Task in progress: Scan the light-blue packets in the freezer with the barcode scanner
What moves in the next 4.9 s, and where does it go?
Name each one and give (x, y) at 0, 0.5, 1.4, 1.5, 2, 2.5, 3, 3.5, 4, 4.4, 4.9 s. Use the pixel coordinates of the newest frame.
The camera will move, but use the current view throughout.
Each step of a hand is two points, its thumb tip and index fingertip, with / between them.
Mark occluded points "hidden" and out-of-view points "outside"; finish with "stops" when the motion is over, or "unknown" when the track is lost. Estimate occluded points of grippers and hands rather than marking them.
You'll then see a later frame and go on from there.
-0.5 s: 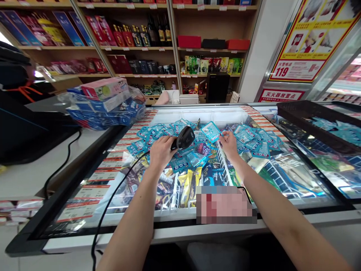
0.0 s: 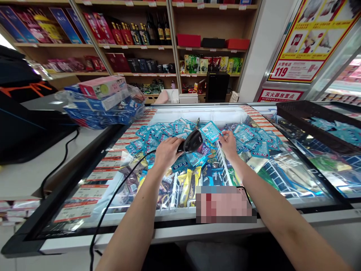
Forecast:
black corded barcode scanner: (191, 142) (192, 142) (184, 139) (181, 137) (182, 138) (182, 139) (189, 140) (195, 144) stops
light-blue packet: (211, 132) (211, 133) (244, 132) hidden hidden hidden hidden hidden hidden hidden hidden
light-blue packet: hidden hidden hidden hidden hidden (209, 145) (216, 138) stops
left hand: (183, 151)/(184, 141) (183, 151)/(184, 142) (177, 148)/(177, 139) (176, 147)/(176, 139) (175, 147)/(175, 139) (176, 147)/(176, 139) (182, 149)/(182, 140) (188, 152)/(188, 144) stops
right hand: (220, 136)/(222, 134) (219, 136)/(222, 134) (234, 136)/(235, 134) (227, 140)/(227, 138) (212, 147)/(208, 137) (212, 146)/(213, 139) (218, 141)/(221, 135) stops

